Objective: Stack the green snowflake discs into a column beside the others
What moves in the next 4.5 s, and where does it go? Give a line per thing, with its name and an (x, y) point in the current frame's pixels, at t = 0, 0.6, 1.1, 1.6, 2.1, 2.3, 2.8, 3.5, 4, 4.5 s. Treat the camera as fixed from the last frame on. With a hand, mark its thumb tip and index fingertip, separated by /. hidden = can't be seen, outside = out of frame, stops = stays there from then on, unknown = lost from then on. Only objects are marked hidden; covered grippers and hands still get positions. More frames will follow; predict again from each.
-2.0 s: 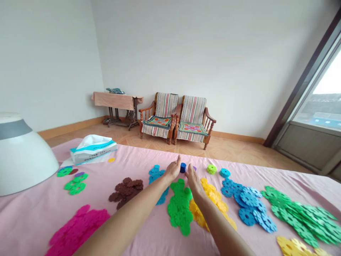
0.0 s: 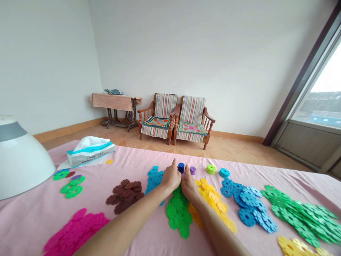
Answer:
left hand: (177, 172)/(177, 160) (176, 171)/(178, 163) (177, 168)/(181, 166) (178, 167)/(182, 163) (178, 168)/(182, 163) (179, 169)/(181, 161) (183, 168)/(184, 163) (175, 171)/(179, 162) (175, 170)/(179, 164) (176, 171)/(180, 171)
right hand: (182, 177)/(185, 163) (183, 178)/(184, 164) (184, 183)/(179, 171) (184, 182)/(180, 168) (183, 182)/(180, 169) (184, 181)/(181, 170) (186, 177)/(185, 167) (184, 180)/(185, 163) (185, 180)/(185, 164) (183, 180)/(183, 165)

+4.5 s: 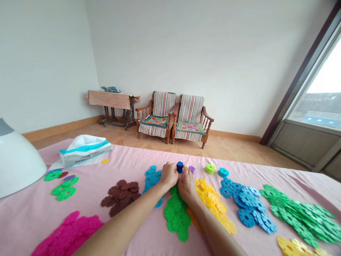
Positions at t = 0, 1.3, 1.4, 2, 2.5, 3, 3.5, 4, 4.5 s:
left hand: (174, 171)/(178, 171) (179, 171)/(187, 166) (179, 171)/(187, 167) unknown
right hand: (182, 181)/(181, 165) (209, 170)/(208, 165) (208, 170)/(207, 165) stops

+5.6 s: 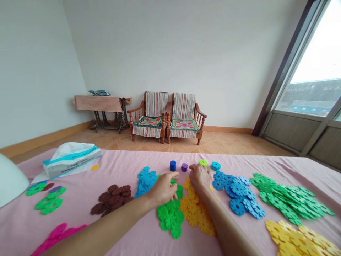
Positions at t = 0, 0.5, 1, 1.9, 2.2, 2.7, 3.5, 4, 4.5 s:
pile of small green snowflake discs: (170, 213) (170, 213) (170, 213) (170, 213) (170, 213) (169, 210) (160, 230) (159, 239) (157, 243)
left hand: (176, 185)/(180, 174) (187, 181)/(181, 162) (187, 180)/(178, 160) outside outside outside outside/(148, 235) outside/(151, 250) outside/(150, 248)
right hand: (194, 170)/(189, 168) (194, 170)/(189, 167) (192, 171)/(187, 168) (165, 197)/(165, 185) (165, 217)/(166, 198) (168, 228)/(172, 204) (174, 231)/(168, 220) (178, 213)/(171, 203) (162, 188)/(166, 184)

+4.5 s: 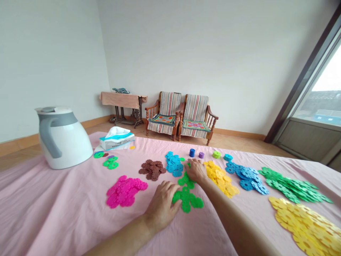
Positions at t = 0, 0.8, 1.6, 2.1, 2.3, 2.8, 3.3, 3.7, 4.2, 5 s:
pile of small green snowflake discs: (187, 192) (189, 202) (190, 201) (189, 200) (190, 201) (190, 201) (187, 207) (187, 206) (188, 212) (188, 212)
small green snowflake disc: (182, 159) (182, 159) (182, 159) (182, 159) (182, 159) (187, 166) hidden hidden hidden hidden
left hand: (179, 201)/(184, 191) (188, 213)/(187, 186) (189, 213)/(187, 186) (188, 206)/(186, 185) (189, 208)/(186, 187) (189, 208)/(185, 187) (189, 212)/(184, 182) (189, 213)/(186, 183) (174, 189)/(178, 185) (174, 191)/(178, 193)
right hand: (186, 164)/(188, 163) (205, 176)/(199, 174) (200, 177)/(197, 180) (200, 175)/(192, 176) (192, 168)/(186, 163) (192, 170)/(185, 169) (195, 196)/(180, 192) (199, 194)/(189, 191) (201, 197)/(197, 191) (204, 196)/(203, 195)

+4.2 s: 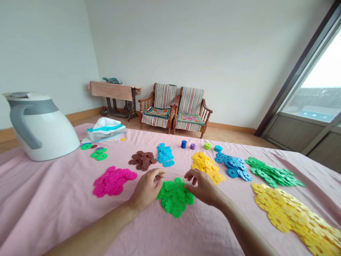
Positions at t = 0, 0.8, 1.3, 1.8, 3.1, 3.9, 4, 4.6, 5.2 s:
small green snowflake disc: hidden hidden hidden hidden (170, 180) (169, 183) (169, 183) (183, 168) (179, 151)
left hand: (162, 178)/(167, 174) (162, 181)/(166, 182) (162, 181)/(166, 183) (161, 182)/(165, 183) (171, 180)/(167, 189) (171, 183)/(168, 191) (171, 183)/(168, 192) (164, 173)/(165, 181) (163, 173)/(163, 184)
right hand: (189, 185)/(185, 179) (192, 184)/(190, 183) (188, 189)/(181, 182) (186, 188)/(181, 182) (173, 187)/(170, 175) (172, 190)/(169, 180) (172, 190)/(168, 181) (183, 171)/(185, 168) (181, 153)/(182, 152)

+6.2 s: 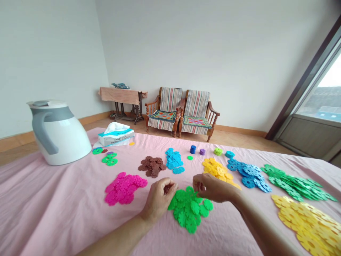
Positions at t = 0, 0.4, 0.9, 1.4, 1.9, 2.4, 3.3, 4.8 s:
small green snowflake disc: hidden (181, 187) (176, 182) (193, 157) (190, 156) stops
small green snowflake disc: hidden hidden hidden hidden hidden hidden (181, 192) (185, 170)
left hand: (178, 185)/(176, 193) (180, 185)/(178, 194) (176, 178)/(173, 187) (176, 180)/(177, 187) (176, 181)/(177, 188) (175, 181)/(177, 188) (172, 177)/(172, 182) (175, 178)/(170, 187)
right hand: (202, 196)/(198, 194) (183, 189)/(180, 186) (175, 191)/(172, 181) (192, 159)/(193, 156) (189, 158)/(190, 157) (191, 157)/(191, 156) (183, 197)/(179, 193) (185, 175)/(185, 170)

